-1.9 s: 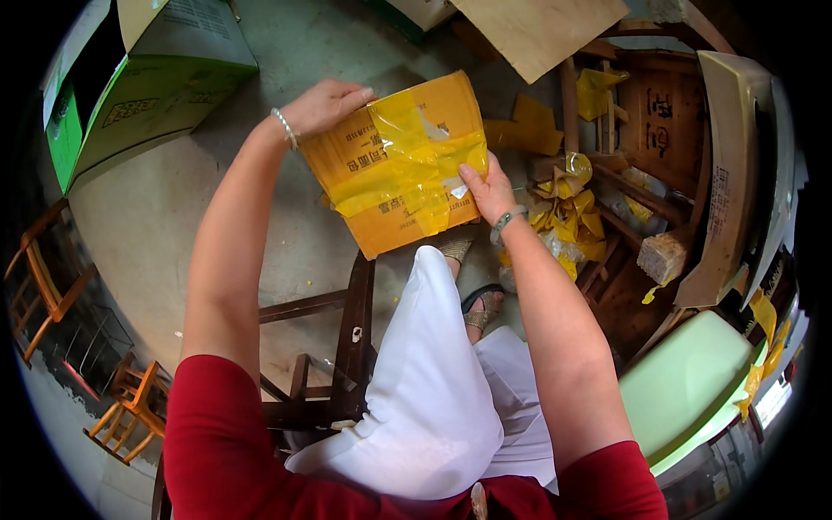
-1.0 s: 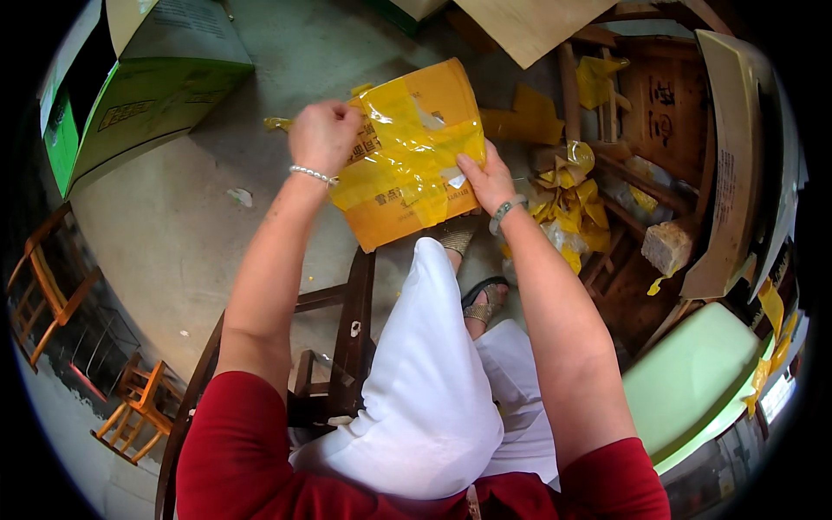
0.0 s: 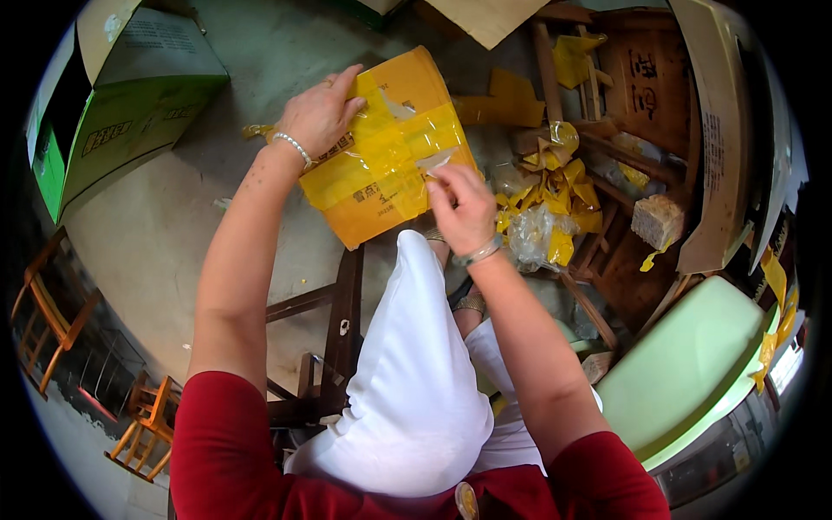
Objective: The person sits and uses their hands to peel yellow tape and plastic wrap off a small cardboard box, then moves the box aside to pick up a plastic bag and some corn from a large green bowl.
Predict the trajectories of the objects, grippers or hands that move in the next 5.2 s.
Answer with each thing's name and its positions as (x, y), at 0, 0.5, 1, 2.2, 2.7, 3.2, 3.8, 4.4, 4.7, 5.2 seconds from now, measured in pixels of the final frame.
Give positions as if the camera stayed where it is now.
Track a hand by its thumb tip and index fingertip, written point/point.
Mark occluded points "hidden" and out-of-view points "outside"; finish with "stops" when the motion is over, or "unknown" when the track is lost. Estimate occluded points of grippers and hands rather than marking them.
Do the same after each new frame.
left hand: (356, 101)/(355, 69) (356, 102)/(354, 71) (352, 96)/(354, 65) (313, 182)/(303, 184) (330, 208)/(329, 185) (336, 224)/(328, 176) (346, 231)/(343, 184) (339, 228)/(345, 190) (338, 226)/(342, 189) (299, 145)/(292, 118)
right hand: (436, 187)/(444, 166) (430, 193)/(419, 187) (415, 234)/(420, 227) (437, 171)/(459, 132) (447, 156)/(475, 119) (433, 169)/(444, 129) (455, 153)/(476, 117) (436, 150)/(468, 123) (446, 144)/(459, 123) (458, 135)/(458, 117)

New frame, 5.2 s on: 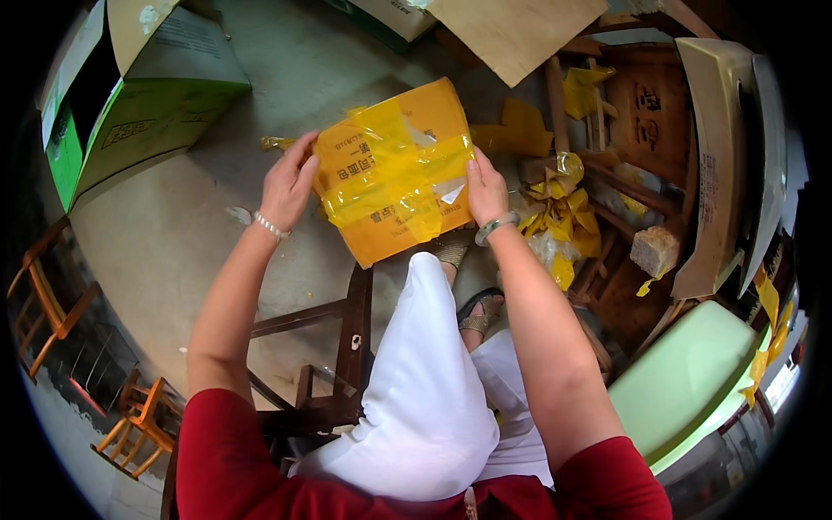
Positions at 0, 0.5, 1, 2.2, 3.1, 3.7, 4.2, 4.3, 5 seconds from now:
small yellow taped cardboard box: (393, 169) (389, 169) (349, 173) (275, 227) (263, 220) (274, 212) (285, 205) (287, 209) (311, 186)
long strip of yellow tape: (508, 139) (508, 139) (508, 139) (508, 139) (592, 225) (557, 211) stops
left hand: (317, 162)/(311, 134) (328, 200)/(308, 175) (280, 193)/(288, 186) (274, 180)/(266, 170) (245, 164)/(240, 155) (332, 130)/(315, 117) (224, 213)/(228, 201) (231, 226)/(235, 212) (292, 130)/(291, 121)
right hand: (469, 162)/(470, 145) (469, 162)/(469, 146) (435, 175)/(428, 165) (396, 224)/(398, 204) (594, 260)/(599, 255) (335, 227)/(362, 177) (339, 211)/(344, 183) (353, 212)/(354, 183) (381, 202)/(397, 154)

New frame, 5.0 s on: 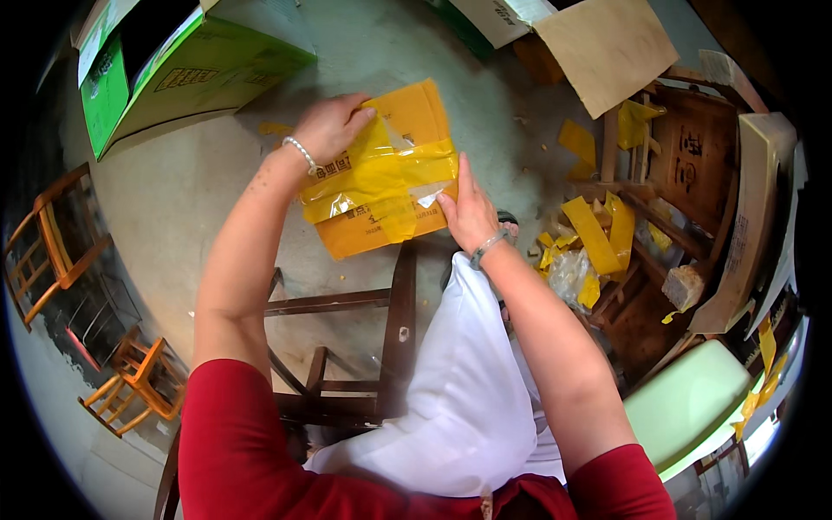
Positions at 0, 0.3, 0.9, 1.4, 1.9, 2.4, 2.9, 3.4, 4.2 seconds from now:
small yellow taped cardboard box: (380, 170) (380, 169) (373, 165) (368, 167) (368, 169) (376, 169) (470, 177) (487, 172) (485, 173)
left hand: (369, 111)/(365, 100) (365, 105)/(358, 108) (331, 234)/(345, 206) (307, 197)/(296, 195) (307, 199)/(298, 196) (306, 198)/(300, 183) (406, 181)/(405, 168) (422, 167)/(418, 149) (403, 108)/(410, 93)
right hand: (443, 198)/(466, 155) (444, 200)/(469, 161) (434, 238)/(419, 214) (422, 174)/(458, 133) (432, 151)/(449, 133) (451, 151)/(457, 137) (549, 173)/(535, 165) (563, 175)/(544, 172) (562, 177)/(539, 182)

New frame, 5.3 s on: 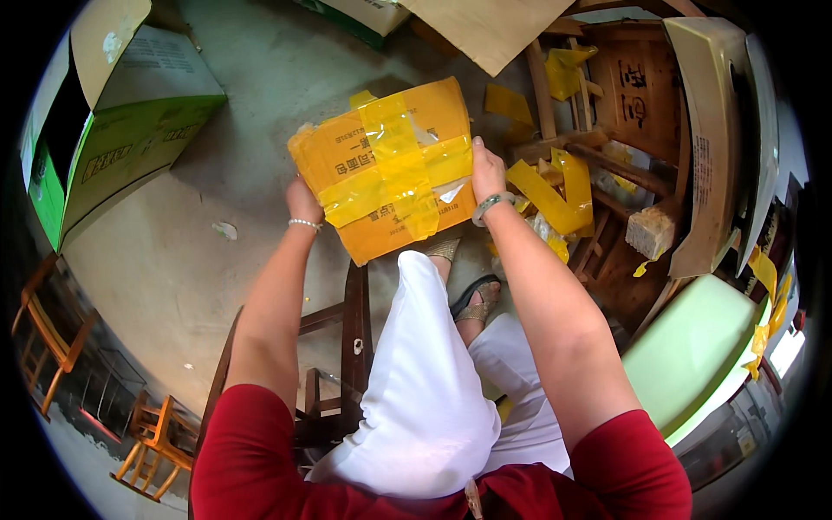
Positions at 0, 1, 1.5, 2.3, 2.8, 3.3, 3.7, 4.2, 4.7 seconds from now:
small yellow taped cardboard box: (387, 170) (326, 192) (266, 230) (219, 272) (211, 260) (180, 279) (171, 289) (130, 329) (130, 329)
green and white open cardboard box: (117, 125) (117, 125) (117, 125) (117, 125) (117, 125) (117, 125) (117, 125) (117, 125) (110, 102)
left hand: (318, 173)/(316, 173) (275, 231)/(279, 215) (210, 266)/(193, 243) (279, 275)/(265, 236) (279, 291)/(269, 249) (249, 309)/(244, 288) (201, 285)/(198, 257) (155, 270)/(135, 237) (111, 186)/(109, 182)
right hand: (478, 138)/(466, 149) (385, 179)/(379, 161) (386, 190)/(387, 170) (471, 235)/(466, 226) (450, 251)/(448, 243) (480, 251)/(475, 244) (455, 268)/(451, 261) (475, 277)/(471, 270) (471, 268)/(466, 258)

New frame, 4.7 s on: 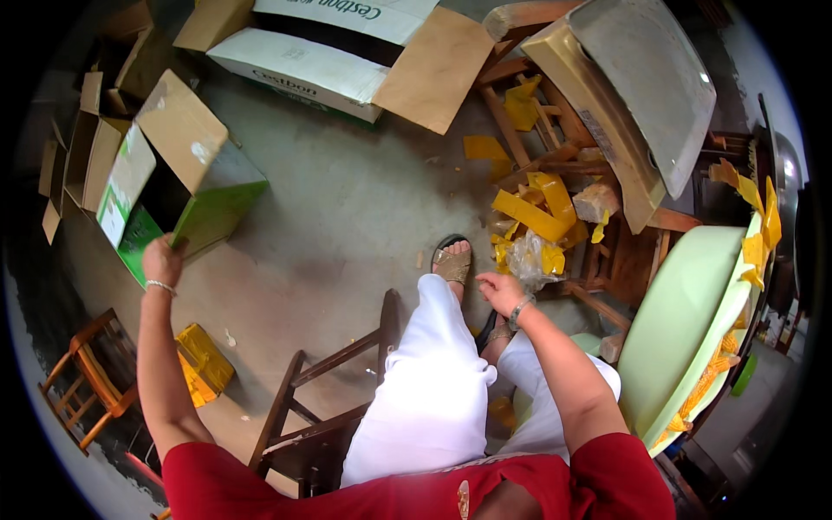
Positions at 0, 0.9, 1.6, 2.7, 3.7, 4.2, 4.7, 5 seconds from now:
green and white open cardboard box: (177, 185) (394, 159) (401, 167) (401, 167) (459, 199) (434, 174) (445, 179) (409, 178)
left hand: (183, 247)/(180, 244) (455, 247)/(444, 224) (354, 399)/(359, 376) (346, 313)/(327, 290) (381, 241)/(336, 191) (316, 146)/(291, 123) (354, 171)/(355, 153) (326, 156)/(329, 137)
right hand: (478, 287)/(474, 281) (498, 340)/(492, 325) (498, 331)/(492, 314) (581, 376)/(583, 362) (586, 390)/(590, 375) (589, 389)/(591, 374) (596, 379)/(597, 365) (628, 379)/(631, 365)

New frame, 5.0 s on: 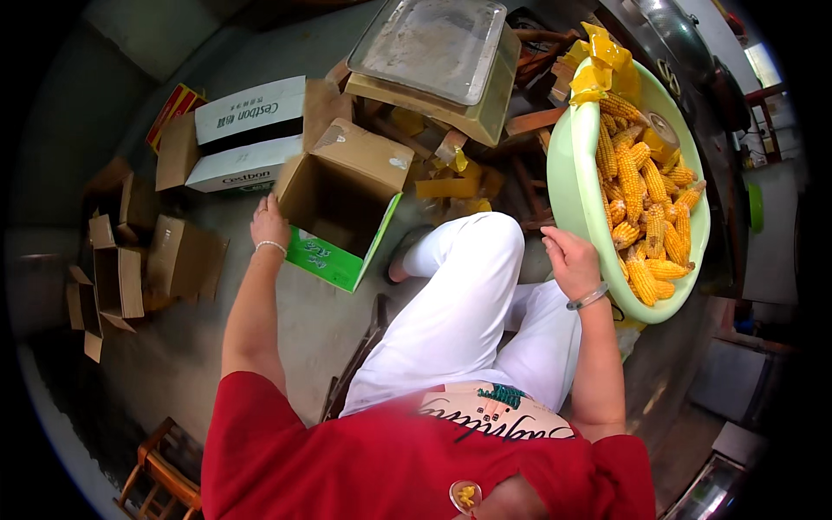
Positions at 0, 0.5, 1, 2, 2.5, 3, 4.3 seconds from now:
green and white open cardboard box: (341, 205) (331, 206) (319, 225) (331, 217) (336, 196) (338, 208) (345, 210)
left hand: (282, 213)/(280, 201) (354, 248)/(337, 249) (321, 283)/(305, 269) (349, 253)/(329, 259) (325, 254)/(314, 258) (327, 268)/(304, 262) (380, 260)/(376, 226)
right hand: (551, 244)/(546, 233) (544, 250)/(540, 240) (555, 251)/(551, 240) (405, 245)/(386, 230) (408, 240)/(391, 217) (421, 224)/(412, 214) (507, 283)/(500, 271)

